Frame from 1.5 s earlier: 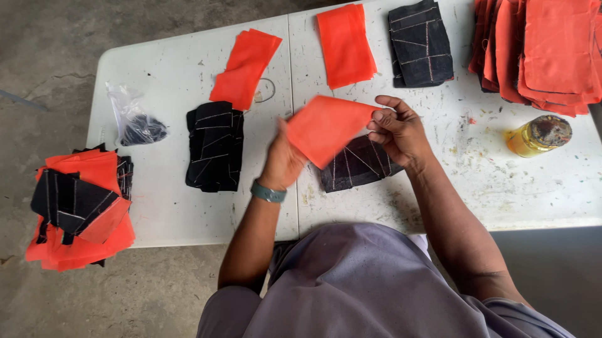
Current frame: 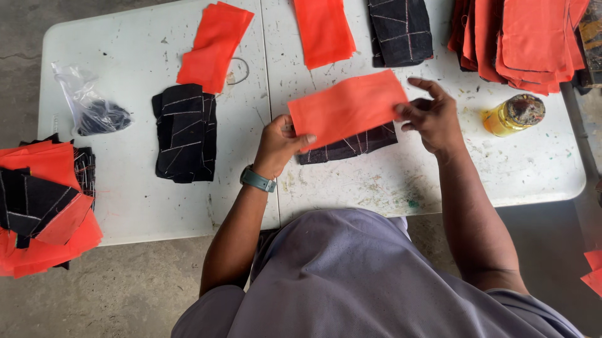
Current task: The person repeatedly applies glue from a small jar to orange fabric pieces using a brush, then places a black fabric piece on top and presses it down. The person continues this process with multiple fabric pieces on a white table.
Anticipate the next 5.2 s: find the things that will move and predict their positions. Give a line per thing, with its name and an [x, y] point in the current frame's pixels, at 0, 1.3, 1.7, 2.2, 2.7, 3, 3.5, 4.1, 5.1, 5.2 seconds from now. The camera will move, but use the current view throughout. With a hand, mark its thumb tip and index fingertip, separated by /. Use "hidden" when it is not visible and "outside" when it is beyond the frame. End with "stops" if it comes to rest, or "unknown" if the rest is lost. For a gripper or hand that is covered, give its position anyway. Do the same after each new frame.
orange rectangular fabric piece: [348, 109] [337, 125] [336, 127] [339, 126] [341, 128] [340, 131] [348, 126] stops
left hand: [312, 138]/[302, 124] [304, 154]/[283, 134] [303, 156]/[284, 135] [303, 156]/[285, 134] [304, 158]/[282, 133] [302, 161]/[282, 135] [327, 166]/[339, 142] [305, 168]/[313, 147] [304, 126]/[294, 126] [306, 124]/[298, 122]
right hand: [398, 110]/[408, 85] [385, 136]/[402, 109] [384, 138]/[401, 111] [386, 139]/[400, 113] [386, 140]/[400, 105] [386, 142]/[388, 133] [377, 169]/[348, 146] [397, 161]/[372, 141] [404, 169]/[399, 139] [405, 167]/[401, 139]

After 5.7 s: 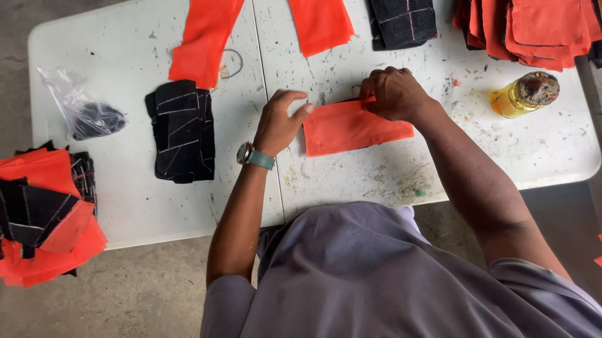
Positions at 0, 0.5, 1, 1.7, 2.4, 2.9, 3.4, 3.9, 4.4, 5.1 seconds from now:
orange rectangular fabric piece: [357, 127] [352, 122] [347, 116] [343, 117] [346, 108] stops
left hand: [312, 106]/[306, 96] [332, 104]/[321, 103] [324, 102]/[314, 103] [320, 102]/[311, 101] [315, 99]/[304, 93] [298, 109]/[283, 96] [294, 96]/[270, 98] [377, 110]/[376, 109] [371, 116]/[382, 105] [361, 109]/[362, 100]
right hand: [364, 108]/[363, 97] [359, 97]/[361, 86] [353, 94]/[359, 80] [354, 93]/[359, 79] [331, 125]/[333, 109] [325, 126]/[310, 110] [309, 122]/[308, 95] [387, 78]/[399, 56] [385, 78]/[393, 63] [382, 76]/[386, 64]

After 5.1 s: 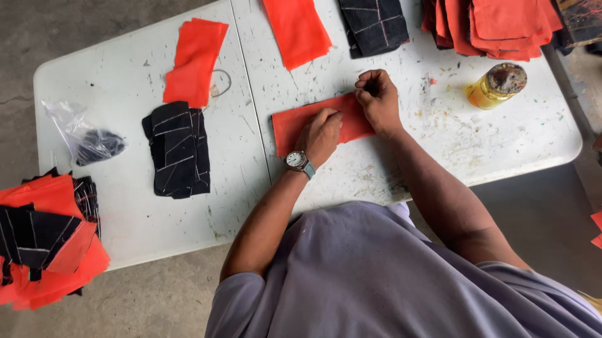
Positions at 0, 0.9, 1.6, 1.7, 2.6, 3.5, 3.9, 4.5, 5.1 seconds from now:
orange rectangular fabric piece: [322, 120] [322, 120] [322, 120] [322, 120] [335, 120] [339, 119] [332, 126] [341, 118] [334, 126]
small yellow glue jar: [498, 85] [498, 85] [498, 85] [498, 85] [498, 85] [363, 71] [362, 100] [398, 107] [368, 77]
left hand: [343, 119]/[343, 111] [329, 120]/[327, 101] [324, 123]/[316, 101] [324, 122]/[306, 97] [346, 132]/[339, 96] [353, 142]/[347, 118] stops
right hand: [360, 88]/[362, 76] [340, 124]/[352, 90] [325, 126]/[326, 100] [324, 130]/[325, 101] [469, 104]/[496, 92] [357, 93]/[360, 54] [367, 107]/[360, 72] [395, 128]/[397, 95] [368, 81]/[364, 46]

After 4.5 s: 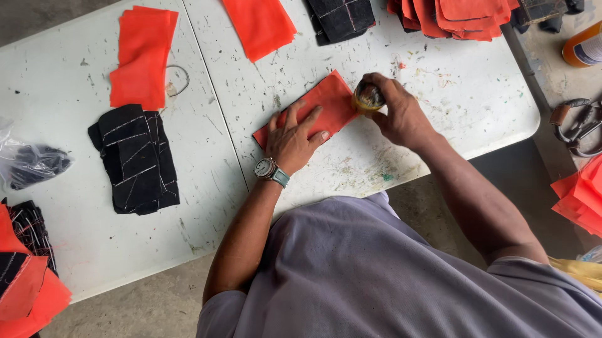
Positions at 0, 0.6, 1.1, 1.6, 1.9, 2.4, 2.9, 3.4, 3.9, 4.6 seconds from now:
orange rectangular fabric piece: [312, 115] [309, 123] [305, 115] [308, 101] [318, 108] [319, 108] [317, 98] [321, 101] [320, 97] [318, 94]
small yellow glue jar: [369, 97] [335, 67] [320, 69] [351, 68] [340, 73] [353, 74] [348, 62] [342, 75] [342, 88] [338, 117]
left hand: [327, 135]/[318, 108] [327, 137]/[318, 110] [329, 123]/[315, 97] [325, 120]/[313, 94] [302, 145]/[308, 104] [305, 143]/[309, 99] [309, 141]/[310, 98] [310, 140]/[310, 98] [314, 138]/[310, 95] [315, 138]/[308, 91]
right hand: [368, 118]/[366, 84] [336, 72]/[328, 35] [328, 80]/[316, 43] [351, 92]/[351, 53] [344, 82]/[336, 46] [352, 84]/[347, 47] [347, 89]/[340, 52] [342, 96]/[333, 61] [347, 104]/[337, 71] [343, 124]/[330, 89]

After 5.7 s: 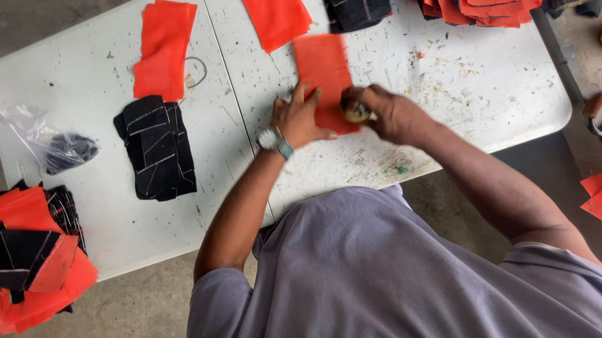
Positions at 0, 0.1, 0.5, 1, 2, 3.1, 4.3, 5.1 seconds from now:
orange rectangular fabric piece: [326, 84] [316, 101] [321, 101] [323, 106] [326, 106] [323, 102] [338, 104] [341, 106]
small yellow glue jar: [357, 108] [366, 87] [364, 53] [367, 54] [389, 98] [378, 83] [358, 72] [361, 102]
left hand: [334, 141]/[318, 91] [336, 139]/[316, 109] [348, 132]/[345, 105] [347, 125]/[345, 102] [355, 122]/[344, 96] [355, 117]/[342, 92] [329, 135]/[334, 93] [326, 142]/[330, 95]
right hand: [363, 123]/[346, 95] [367, 108]/[354, 73] [359, 85]/[355, 48] [367, 82]/[358, 42] [386, 110]/[386, 75] [381, 100]/[369, 60] [366, 88]/[353, 53] [370, 108]/[361, 72]

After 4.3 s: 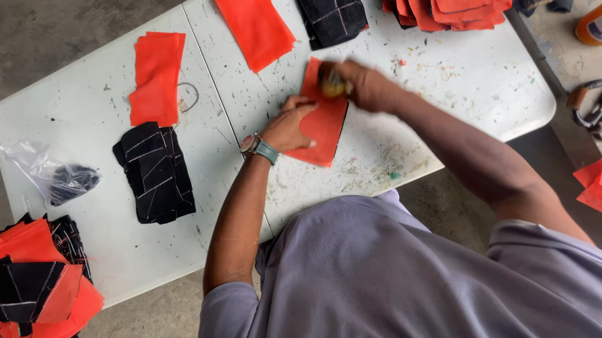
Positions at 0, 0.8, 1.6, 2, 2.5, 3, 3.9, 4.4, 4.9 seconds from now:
orange rectangular fabric piece: [320, 115] [323, 116] [318, 101] [319, 93] [310, 108] [305, 108] [315, 27] [317, 40] [291, 103]
black stitched fabric piece: hidden hidden hidden hidden hidden hidden [319, 94] [321, 108] hidden
small yellow glue jar: [334, 83] [340, 110] [333, 95] [336, 124] [345, 91] [347, 126] [425, 65] [423, 70] [423, 70]
left hand: [314, 145]/[315, 105] [312, 152]/[311, 107] [315, 149]/[306, 95] [321, 146]/[305, 91] [330, 140]/[313, 116] [329, 136]/[323, 109] [282, 89]/[279, 83] [284, 98]/[285, 94] [291, 130]/[281, 112]
right hand: [344, 97]/[326, 65] [349, 115]/[335, 83] [337, 115]/[322, 85] [345, 131]/[329, 104] [350, 108]/[336, 71] [354, 127]/[338, 98] [418, 91]/[449, 23] [422, 97]/[495, 19] [351, 117]/[346, 87]

